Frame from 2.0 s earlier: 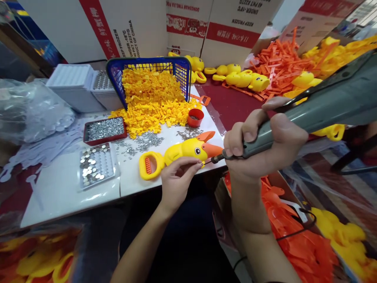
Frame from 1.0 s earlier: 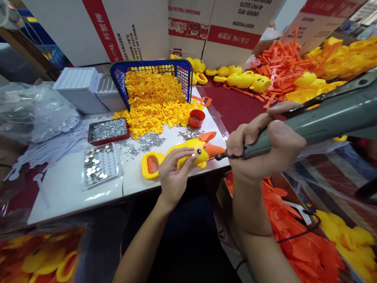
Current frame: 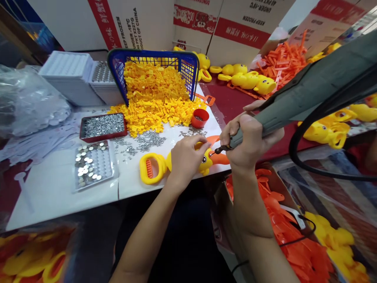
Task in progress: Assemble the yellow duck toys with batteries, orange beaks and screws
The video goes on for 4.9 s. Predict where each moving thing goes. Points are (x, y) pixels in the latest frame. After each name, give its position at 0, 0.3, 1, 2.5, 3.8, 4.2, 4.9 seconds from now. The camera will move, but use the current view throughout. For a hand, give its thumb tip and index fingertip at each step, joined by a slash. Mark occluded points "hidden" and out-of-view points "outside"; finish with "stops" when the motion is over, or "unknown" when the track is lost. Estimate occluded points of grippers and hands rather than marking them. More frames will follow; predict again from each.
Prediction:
grey-green electric screwdriver: (297, 96) (290, 103) (301, 100) (317, 87) (291, 99) (303, 110) (307, 110)
left hand: (208, 143)/(209, 145) (208, 143)/(208, 147) (204, 144)/(206, 146) (213, 154)/(206, 143) (208, 146)/(209, 145) (204, 146)/(207, 147) (208, 148)/(204, 150)
right hand: (239, 116)/(248, 113) (237, 115)/(246, 114) (221, 136)/(226, 124) (247, 103)/(254, 103) (238, 107)/(243, 115) (256, 109)/(260, 112) (246, 117)/(256, 116)

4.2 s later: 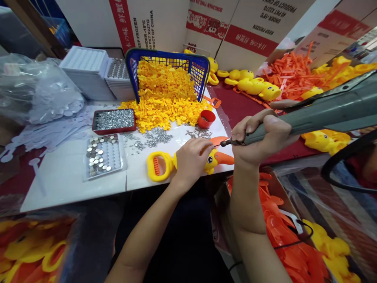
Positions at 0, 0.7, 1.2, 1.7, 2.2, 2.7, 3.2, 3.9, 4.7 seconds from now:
grey-green electric screwdriver: (312, 115) (316, 114) (311, 117) (315, 115) (305, 96) (287, 87) (327, 111) (319, 134) (319, 132)
yellow duck toy with orange beak: (191, 159) (190, 160) (190, 160) (191, 159) (190, 158) (190, 159) (188, 165) (180, 157) (183, 158)
left hand: (211, 146)/(214, 147) (214, 148)/(211, 149) (216, 148)/(210, 150) (222, 154)/(210, 142) (219, 156)/(211, 140) (217, 156)/(210, 137) (203, 176)/(204, 147) (195, 177)/(203, 162) (150, 142)/(154, 148)
right hand: (268, 112)/(271, 114) (258, 119)/(268, 118) (256, 121)/(267, 114) (257, 119)/(269, 112) (240, 114)/(252, 113) (228, 116)/(232, 111) (293, 112)/(290, 120) (301, 130)/(299, 129) (295, 131)/(299, 124)

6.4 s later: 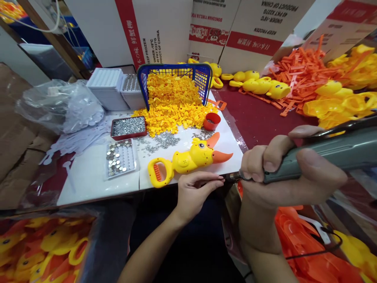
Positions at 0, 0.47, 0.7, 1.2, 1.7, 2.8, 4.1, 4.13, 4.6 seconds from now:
grey-green electric screwdriver: (333, 154) (326, 156) (322, 156) (323, 152) (317, 142) (277, 107) (291, 119) (291, 119) (298, 122)
left hand: (228, 182)/(221, 177) (222, 177)/(218, 174) (220, 180)/(223, 176) (221, 177)/(223, 171) (223, 172)/(214, 144) (216, 161)/(205, 140) (150, 150)/(150, 150) (150, 150)/(150, 150) (147, 145)/(152, 147)
right hand: (297, 150)/(301, 134) (285, 153)/(299, 133) (277, 151)/(290, 135) (276, 151)/(287, 135) (273, 141)/(282, 126) (230, 117)/(239, 117) (266, 124)/(269, 113) (265, 123)/(268, 112) (268, 125)/(274, 112)

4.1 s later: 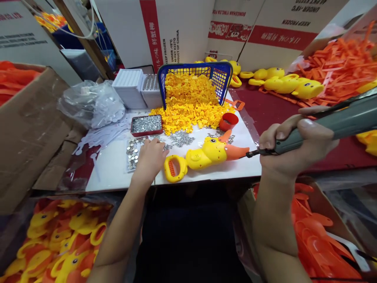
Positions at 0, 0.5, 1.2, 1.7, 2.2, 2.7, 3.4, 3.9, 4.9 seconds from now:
grey-green electric screwdriver: (336, 123) (345, 127) (343, 128) (366, 152) outside (375, 169) (367, 135) (333, 96) (312, 90)
left hand: (166, 148)/(166, 148) (163, 143)/(167, 145) (163, 140)/(164, 140) (224, 174)/(231, 172) (232, 178)/(238, 176) (235, 183)/(241, 181) (237, 169)/(218, 137) (235, 163)/(219, 142) (231, 162)/(218, 142)
right hand: (300, 127)/(304, 114) (303, 129)/(312, 115) (306, 130)/(311, 118) (312, 139)/(325, 127) (318, 155)/(344, 138) (333, 159)/(355, 139) (307, 126)/(317, 123) (268, 108)/(274, 110) (240, 119)/(247, 112)

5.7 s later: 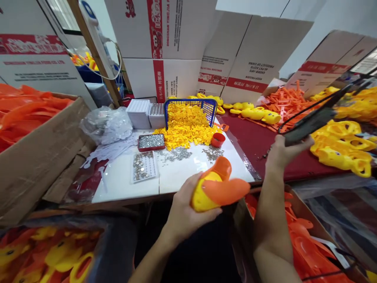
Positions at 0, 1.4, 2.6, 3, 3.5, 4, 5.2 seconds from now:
grey-green electric screwdriver: (309, 126) hidden hidden hidden hidden (275, 126) (275, 126)
yellow duck toy with orange beak: (207, 192) (92, 234) outside (49, 218) (179, 172) (190, 184) (191, 184)
white plastic strip: hidden hidden hidden (123, 207) (235, 163) (206, 174) (204, 175)
left hand: (218, 206)/(203, 173) (122, 236)/(113, 213) (56, 250)/outside (86, 210)/(18, 220) (187, 179)/(182, 155) (197, 192)/(184, 167) (196, 188)/(184, 172)
right hand: (274, 137)/(297, 134) (154, 195)/(152, 216) (105, 204)/(101, 193) (137, 205)/(128, 206) (227, 174)/(228, 171) (202, 168)/(197, 166) (198, 170)/(194, 171)

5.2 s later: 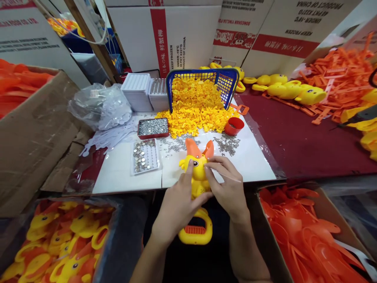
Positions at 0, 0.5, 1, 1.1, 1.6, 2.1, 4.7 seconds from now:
yellow duck toy with orange beak: (198, 182) (197, 183) (200, 182) (202, 182) (204, 189) (203, 189) hidden
white plastic strip: (216, 174) (218, 171) (220, 173) (221, 171) (211, 179) (189, 190) hidden
left hand: (204, 185)/(191, 164) (185, 159)/(182, 173) unknown
right hand: (208, 167)/(203, 168) (210, 165)/(205, 161) (211, 166)/(207, 167) (211, 164)/(208, 166) (208, 170)/(205, 167) (199, 171)/(206, 150) (255, 79)/(280, 58)

